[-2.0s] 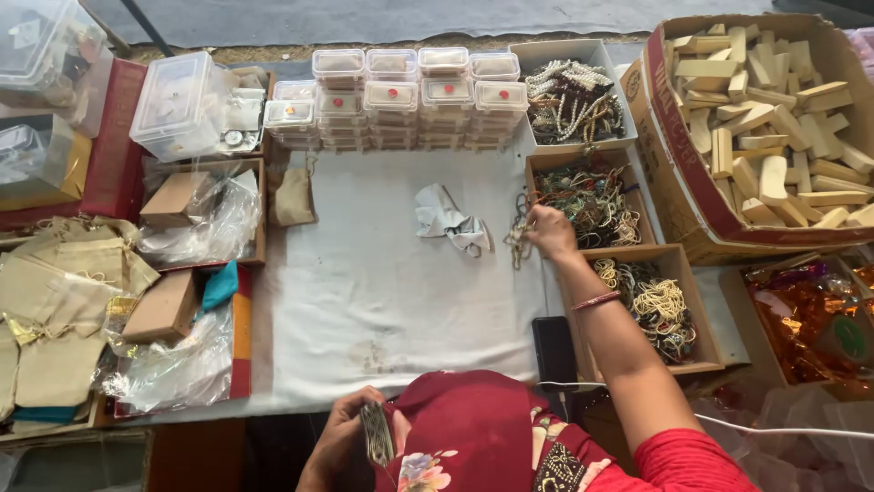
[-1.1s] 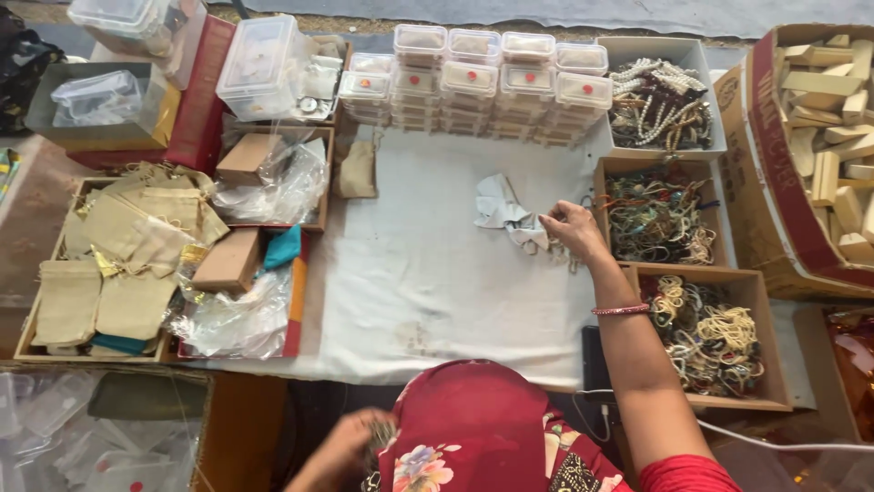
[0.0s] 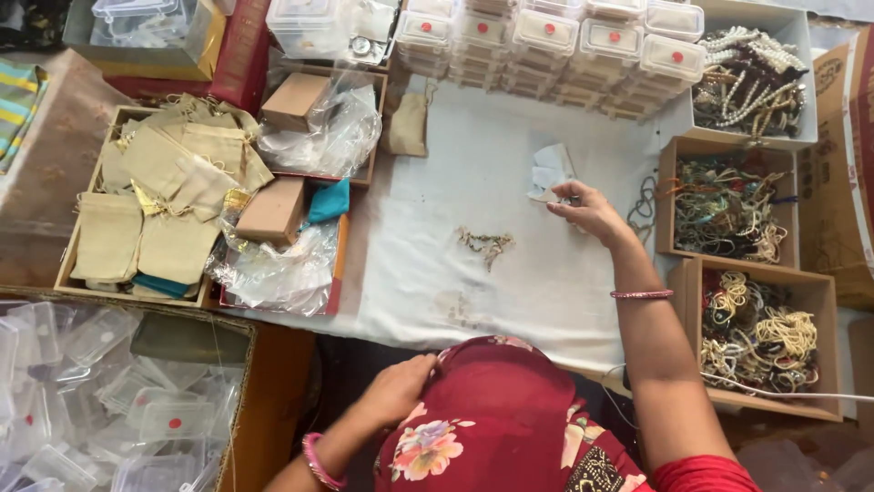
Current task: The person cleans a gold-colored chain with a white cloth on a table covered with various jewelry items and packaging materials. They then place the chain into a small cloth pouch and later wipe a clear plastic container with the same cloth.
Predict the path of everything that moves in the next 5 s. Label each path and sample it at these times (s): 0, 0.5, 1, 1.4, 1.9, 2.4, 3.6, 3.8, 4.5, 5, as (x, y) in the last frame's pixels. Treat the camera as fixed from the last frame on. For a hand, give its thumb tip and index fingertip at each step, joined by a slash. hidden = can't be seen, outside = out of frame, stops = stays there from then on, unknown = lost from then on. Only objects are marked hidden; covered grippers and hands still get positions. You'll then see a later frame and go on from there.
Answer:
gold beaded chain: (485, 246) (496, 250) (512, 246) (531, 256) (493, 255) (489, 251) (491, 254) (517, 250) (512, 250) (498, 256)
white cloth: (553, 175) (545, 204) (568, 212) (559, 224) (563, 225) (522, 228) (510, 235) (587, 217) (570, 219) (513, 230)
left hand: (435, 396)/(440, 371) (479, 250)/(481, 240) (513, 242)/(510, 229) (535, 241)/(526, 239) (468, 238)/(463, 236) (467, 244)/(464, 235) (477, 249)/(471, 241) stops
right hand: (548, 205)/(551, 194) (544, 223)/(558, 210) (574, 225)/(574, 218) (551, 244)/(560, 240) (560, 252)/(549, 234) (528, 251)/(525, 236) (527, 259)/(512, 247) (582, 239)/(574, 227) (579, 249)/(569, 217) (526, 254)/(516, 230)

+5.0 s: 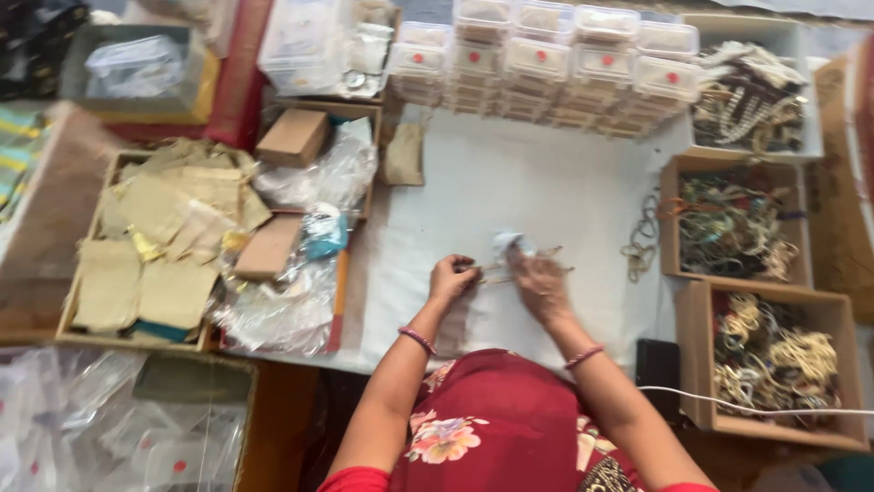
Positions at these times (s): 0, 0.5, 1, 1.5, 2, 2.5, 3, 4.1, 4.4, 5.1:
gold beaded chain: (497, 275) (526, 266) (518, 267) stops
white cloth: (511, 247) (486, 256) (503, 257) stops
brown rectangular block: (294, 137) (294, 137) (294, 137) (294, 137) (294, 137) (294, 137) (292, 131) (315, 134) stops
small clear plastic bag: hidden hidden hidden hidden hidden hidden hidden (401, 126) (401, 126) (444, 122)
left hand: (476, 268)/(471, 261) (477, 268)/(474, 262) (404, 317)/(391, 291) (401, 317)/(390, 302) (395, 191)/(369, 159) (348, 162)/(340, 153) (339, 172)/(274, 129) (389, 169)/(383, 147) (390, 184)/(419, 154) (475, 199)/(469, 173)
right hand: (525, 272)/(513, 248) (517, 277)/(491, 256) (516, 287)/(496, 266) stops

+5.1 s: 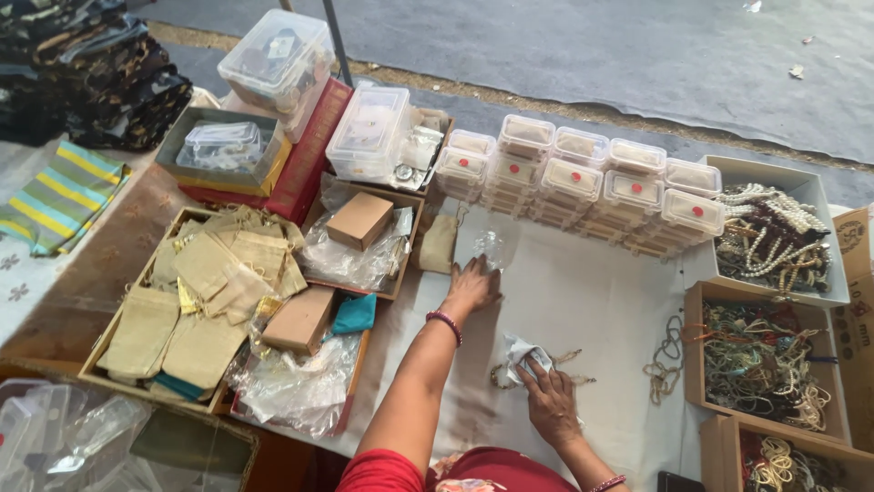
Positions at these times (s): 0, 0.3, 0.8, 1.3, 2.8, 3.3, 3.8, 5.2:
white cloth: (524, 358) (526, 358) (526, 358) (526, 359) (527, 358) (525, 360) (524, 363) (511, 347)
small clear plastic bag: (489, 251) (450, 246) (389, 283) (389, 284) (337, 309) hidden hidden hidden
left hand: (501, 295)/(497, 269) (453, 250)/(443, 245) (388, 272)/(386, 272) (405, 269)/(399, 264) (379, 273)/(367, 266) (373, 233)/(333, 214) (348, 260)/(325, 224) (502, 380)/(496, 370)
right hand: (536, 392)/(519, 365) (536, 391)/(520, 366) (536, 391)/(519, 365) (535, 393)/(518, 367) (536, 389)/(521, 366) (536, 392)/(520, 368) (533, 395)/(518, 368) (521, 368)/(502, 351)

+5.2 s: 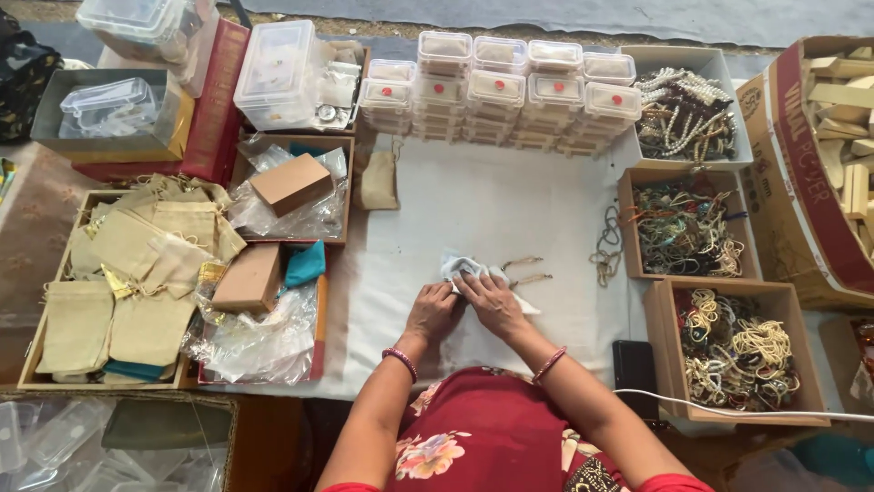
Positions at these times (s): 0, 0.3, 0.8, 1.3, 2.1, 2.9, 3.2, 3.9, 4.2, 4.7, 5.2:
gold beaded chain: (503, 275) (486, 284) (505, 275) (508, 272) (484, 283) (507, 271) (466, 284) (468, 288) (469, 290) (491, 277) (487, 277)
white cloth: (467, 272) (516, 251) (495, 273) (471, 266) (504, 265) (574, 240) (484, 251) (479, 245) (493, 252) (458, 266) (541, 245)
left hand: (464, 303)/(457, 295) (464, 300)/(462, 288) (463, 298)/(462, 287) (464, 303)/(460, 294) (464, 297)/(460, 287) (471, 256)/(471, 258) (448, 282)/(440, 280) (450, 288)/(445, 288) stops
right hand: (480, 289)/(460, 278) (527, 274)/(509, 255) (512, 300)/(493, 284) (479, 289)/(462, 276) (522, 292)/(495, 276) (589, 239)/(590, 215) (489, 272)/(483, 256) (494, 265)/(474, 250) (504, 280)/(486, 255) (478, 300)/(456, 275) (543, 275)/(527, 251)

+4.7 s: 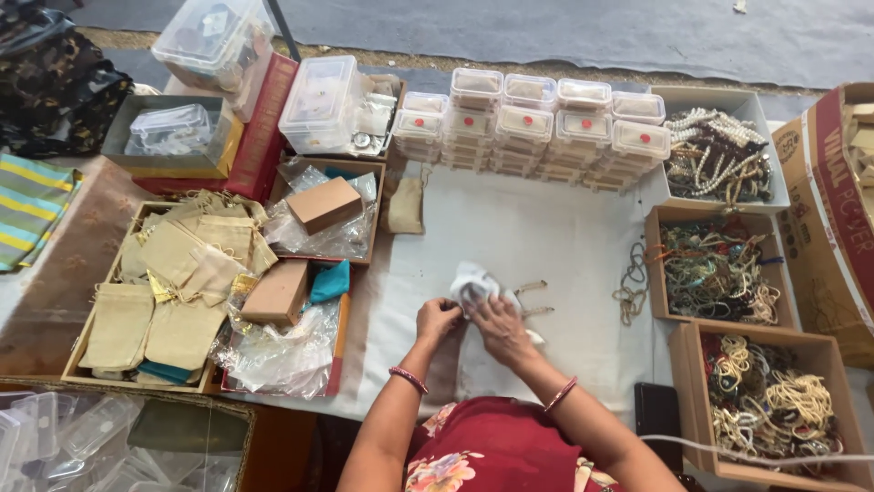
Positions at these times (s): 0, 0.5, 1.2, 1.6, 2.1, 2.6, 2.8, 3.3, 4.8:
gold beaded chain: (509, 301) (505, 300) (507, 300) (518, 295) (500, 302) (497, 301) (500, 300) (488, 301) (488, 301)
white cloth: (477, 287) (561, 271) (562, 278) (487, 296) (545, 266) (535, 271) (556, 266) (529, 284) (528, 282)
right hand: (494, 322)/(474, 296) (562, 302)/(546, 277) (572, 306)/(554, 279) (507, 321)/(482, 304) (554, 293)/(541, 267) (553, 300)/(534, 279) (560, 294)/(546, 268) (544, 309)/(527, 286) (546, 304)/(528, 277)

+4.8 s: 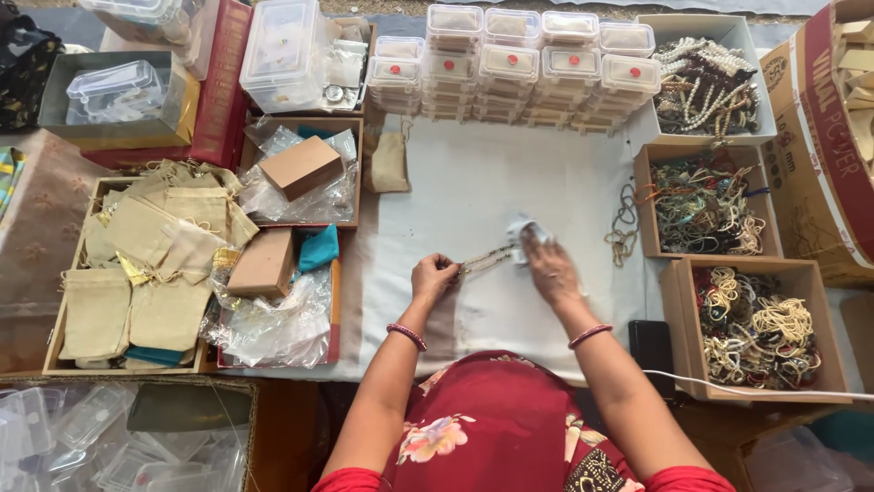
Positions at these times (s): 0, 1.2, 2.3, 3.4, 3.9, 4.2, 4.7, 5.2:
gold beaded chain: (486, 260) (499, 260) (523, 246) (509, 259) (509, 245) (499, 246) (501, 247) (512, 253)
white cloth: (527, 236) (593, 221) stops
left hand: (460, 264)/(454, 269) (465, 269)/(464, 268) (463, 256)/(460, 265) (505, 246)/(511, 253) (505, 235)/(520, 232) (498, 240)/(493, 239) (494, 240)/(512, 242) (508, 253)/(516, 257)
right hand: (546, 258)/(527, 232) (496, 268)/(485, 254) (578, 239)/(578, 230) (511, 273)/(514, 266) (521, 255)/(519, 262) (507, 268)/(507, 264) (526, 254)/(527, 254) (514, 271)/(515, 266)

